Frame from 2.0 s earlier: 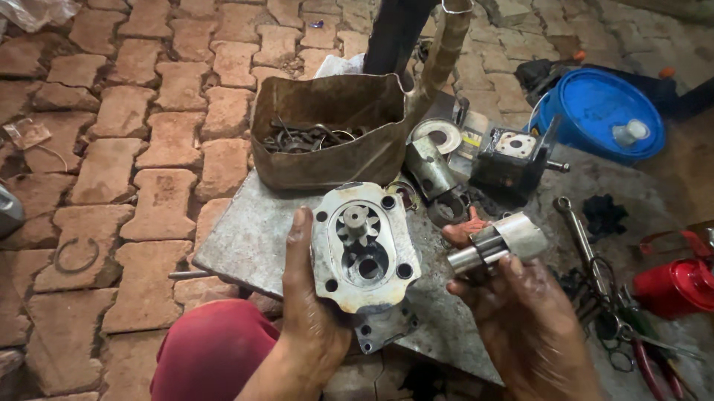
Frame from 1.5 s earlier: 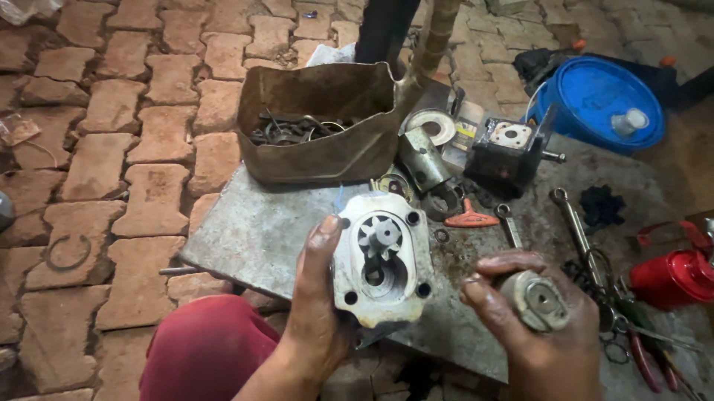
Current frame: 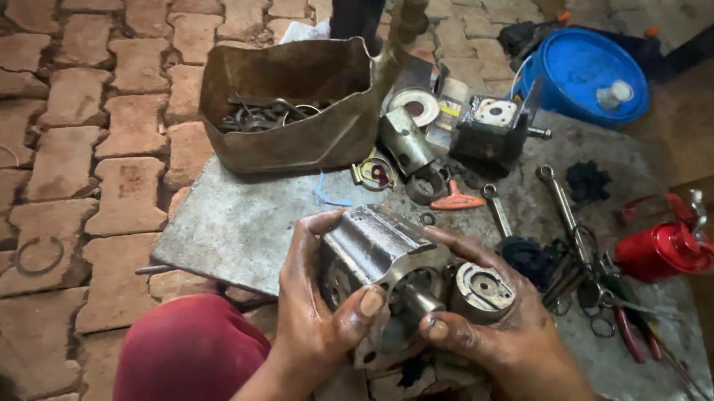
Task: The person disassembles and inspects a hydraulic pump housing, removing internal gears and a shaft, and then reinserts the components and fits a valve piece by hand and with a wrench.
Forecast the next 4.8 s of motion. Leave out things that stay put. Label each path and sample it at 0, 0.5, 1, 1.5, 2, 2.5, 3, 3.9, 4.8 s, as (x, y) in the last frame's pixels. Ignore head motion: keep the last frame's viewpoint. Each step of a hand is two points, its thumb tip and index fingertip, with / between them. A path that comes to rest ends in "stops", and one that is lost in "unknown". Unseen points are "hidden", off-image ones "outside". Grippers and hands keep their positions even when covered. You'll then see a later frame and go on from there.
metal gear pump housing: (377, 273) (391, 276) (390, 280) (379, 284) (392, 267) (459, 331) (452, 322) (445, 326) (404, 296)
steel gear with shaft: hidden hidden hidden hidden hidden (404, 280) (430, 328) (421, 337) hidden
metal bearing bushing: (482, 292) (484, 295) (490, 305) (472, 298) (484, 281) hidden hidden hidden (506, 307)
left hand: (378, 292)/(347, 217) (392, 298)/(356, 220) (401, 311)/(357, 216) (394, 309)/(350, 225) (417, 291)/(361, 205) (454, 344)/(447, 307) (442, 319)/(418, 273) (438, 316)/(400, 248) (362, 236)/(387, 227)
right hand: (427, 326)/(433, 238) (426, 324)/(428, 245) (432, 330)/(435, 250) (412, 315)/(421, 251) (420, 305)/(428, 242) (470, 297)/(487, 247) (468, 268)/(486, 227) (465, 285)/(480, 248) (481, 303)/(469, 279)

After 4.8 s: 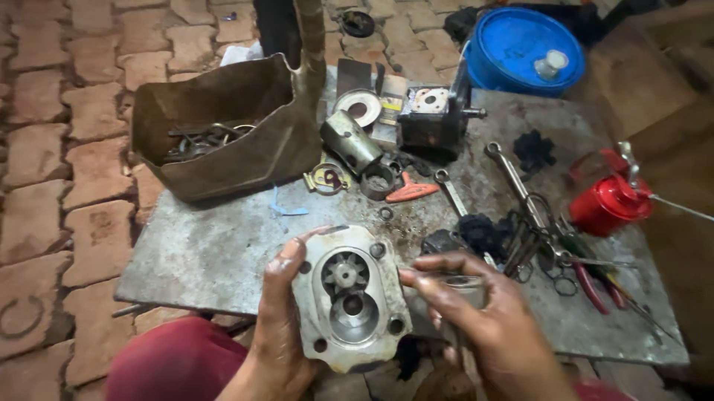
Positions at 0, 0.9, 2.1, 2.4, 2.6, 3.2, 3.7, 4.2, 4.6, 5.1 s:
metal gear pump housing: (350, 297) (344, 293) (343, 296) (340, 298) (344, 296) (334, 294) (343, 300) (359, 303) stops
steel gear with shaft: hidden (432, 306) (411, 313) (401, 324) (413, 319) (455, 312) (452, 321) (392, 333) (354, 323) (368, 321)
metal bearing bushing: (460, 290) (474, 280) (464, 299) (451, 319) (465, 306) (473, 274) (486, 293) (439, 329) (388, 327) (488, 314)
left hand: (294, 247)/(330, 232) (284, 249)/(311, 232) (287, 252)/(320, 243) (285, 250)/(331, 246) (287, 251)/(339, 247) (275, 250)/(320, 240) (284, 252)/(325, 244) (306, 257)/(337, 248) (308, 255)/(336, 249) (304, 258)/(329, 244)
right hand: (433, 290)/(424, 268) (469, 312)/(483, 246) (432, 322)/(480, 279) (421, 334)/(466, 297) (444, 325)/(486, 283) (488, 289)/(466, 249) (479, 313)/(479, 253) (403, 358)/(450, 290) (350, 339)/(386, 313) (439, 331)/(492, 290)

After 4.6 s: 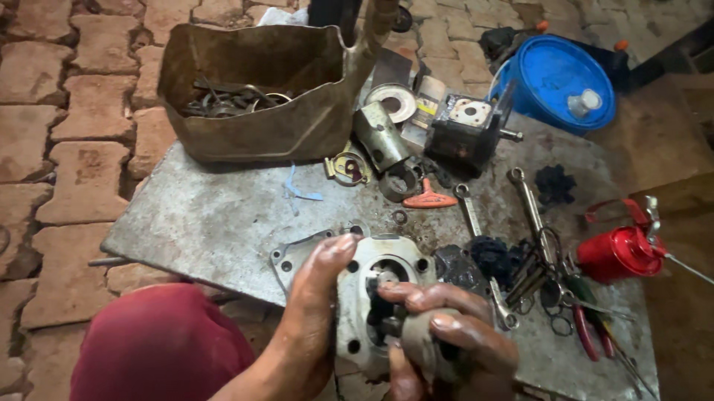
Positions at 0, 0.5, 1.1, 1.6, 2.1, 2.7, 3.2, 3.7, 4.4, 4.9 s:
metal gear pump housing: (379, 299) (378, 301) (378, 305) (376, 306) (383, 304) (385, 304) (387, 311) (392, 312) (398, 307) (395, 291)
steel gear with shaft: (395, 329) (389, 325) (395, 335) (391, 339) (393, 337) (393, 336) (393, 341) (394, 349) (401, 339) (412, 339)
metal bearing bushing: (433, 340) (548, 348) (446, 370) (439, 391) hidden hidden hidden hidden hidden hidden
left hand: (342, 244)/(364, 242) (336, 246)/(356, 235) (347, 256)/(342, 230) (359, 262)/(346, 236) (359, 264)/(351, 240) (362, 265)/(353, 235) (365, 272)/(356, 237) (361, 278)/(360, 239) (374, 278)/(363, 235) (392, 287)/(363, 229)
right hand: (382, 344)/(438, 326) (490, 355)/(565, 324) (399, 352)/(415, 316) (398, 358)/(407, 328) (401, 364)/(419, 340) (404, 362)/(416, 346) (394, 368)/(399, 341) (393, 376)/(424, 343) (396, 365)/(413, 338) (416, 336)/(442, 303)

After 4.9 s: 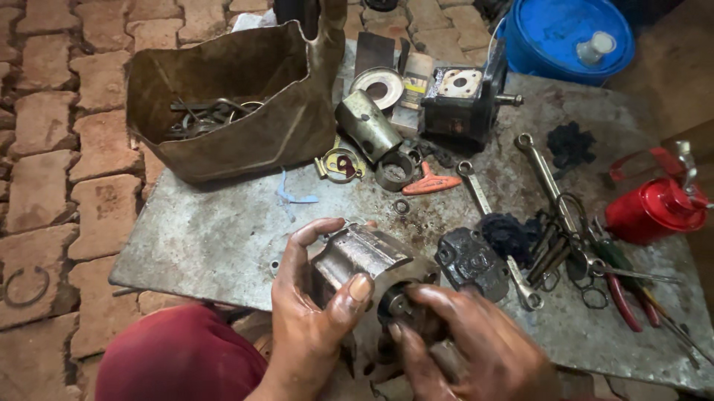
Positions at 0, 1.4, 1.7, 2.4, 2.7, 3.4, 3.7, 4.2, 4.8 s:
metal gear pump housing: (374, 284) (375, 290) (376, 290) (375, 289) (373, 289) (370, 296) (369, 297) (249, 264) (276, 269)
steel gear with shaft: (398, 332) (389, 318) (391, 317) (391, 319) (391, 320) (383, 327) (375, 325) (260, 283) (282, 286)
metal bearing bushing: hidden (426, 244) (426, 244) (426, 244) (426, 244) (426, 244) (426, 244) (424, 246) (402, 244)
left hand: (363, 282)/(338, 224) (324, 256)/(332, 212) (332, 262)/(332, 213) (339, 267)/(329, 212) (334, 269)/(326, 217) (324, 253)/(324, 211) (328, 256)/(333, 215) (151, 228)/(212, 201) (194, 233)/(244, 216)
right hand: (403, 328)/(426, 290) (396, 353)/(425, 314) (386, 344)/(408, 310) (380, 336)/(413, 320) (375, 339)/(412, 324) (381, 350)/(431, 297) (385, 335)/(408, 260) (425, 264)/(443, 233) (412, 254)/(407, 224)

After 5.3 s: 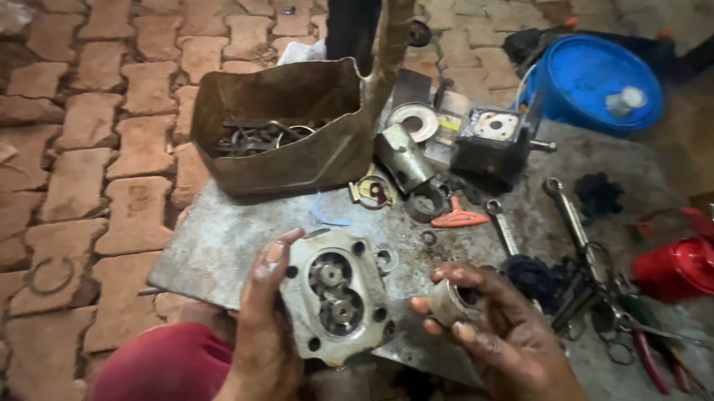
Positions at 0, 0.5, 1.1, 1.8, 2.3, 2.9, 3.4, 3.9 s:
metal gear pump housing: (332, 295) (357, 300) (368, 307) (376, 306) (375, 311) (390, 319) (388, 331) (313, 321)
steel gear with shaft: (341, 311) (365, 321) hidden hidden hidden hidden hidden hidden
metal bearing bushing: (453, 303) (396, 341) (386, 336) (388, 332) (386, 334) (401, 344) (398, 379) (306, 362)
left hand: (272, 252)/(297, 234) (303, 255)/(323, 235) (314, 263)/(333, 244) (325, 259)/(343, 238) (328, 249)/(364, 246) (348, 258)/(368, 250) (351, 280)/(366, 251) (274, 250)/(324, 245)
right hand: (464, 334)/(458, 278) (371, 365)/(416, 344) (370, 358)/(403, 335) (384, 369)/(425, 310) (402, 368)/(413, 316) (386, 387)/(401, 317) (414, 385)/(411, 348) (462, 296)/(483, 265)

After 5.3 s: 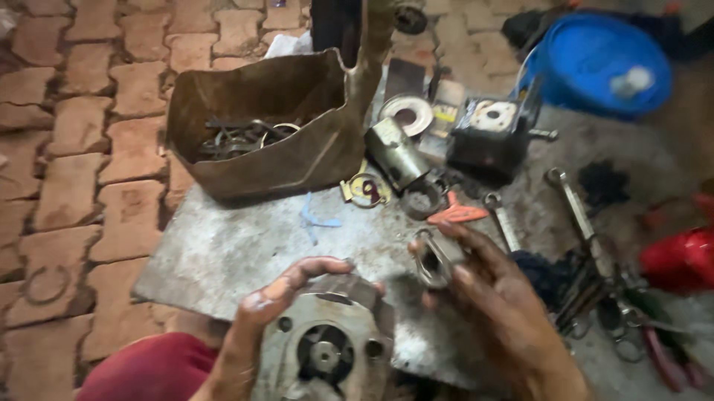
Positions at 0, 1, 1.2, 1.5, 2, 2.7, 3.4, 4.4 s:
metal gear pump housing: (326, 348) (340, 342) (352, 347) (367, 364) (361, 362) (448, 382) (434, 364) (433, 359)
metal bearing bushing: (312, 393) (333, 386) (345, 388) outside (347, 390) (439, 383) (429, 345) (426, 335)
metal bearing bushing: (437, 257) (473, 333) (498, 325) (444, 333) (453, 316) hidden hidden hidden
left hand: (267, 285)/(341, 269) (298, 277)/(348, 266) (304, 289)/(345, 264) (345, 290)/(375, 289) (336, 265)/(390, 284) (423, 271)/(458, 313) (461, 247)/(459, 313) (453, 377)/(456, 318)
right hand: (453, 275)/(440, 231) (463, 372)/(483, 300) (499, 364)/(486, 289) (428, 370)/(414, 302) (436, 326)/(419, 292) (506, 379)/(464, 332) (456, 397)/(465, 365) (447, 391)/(460, 378)

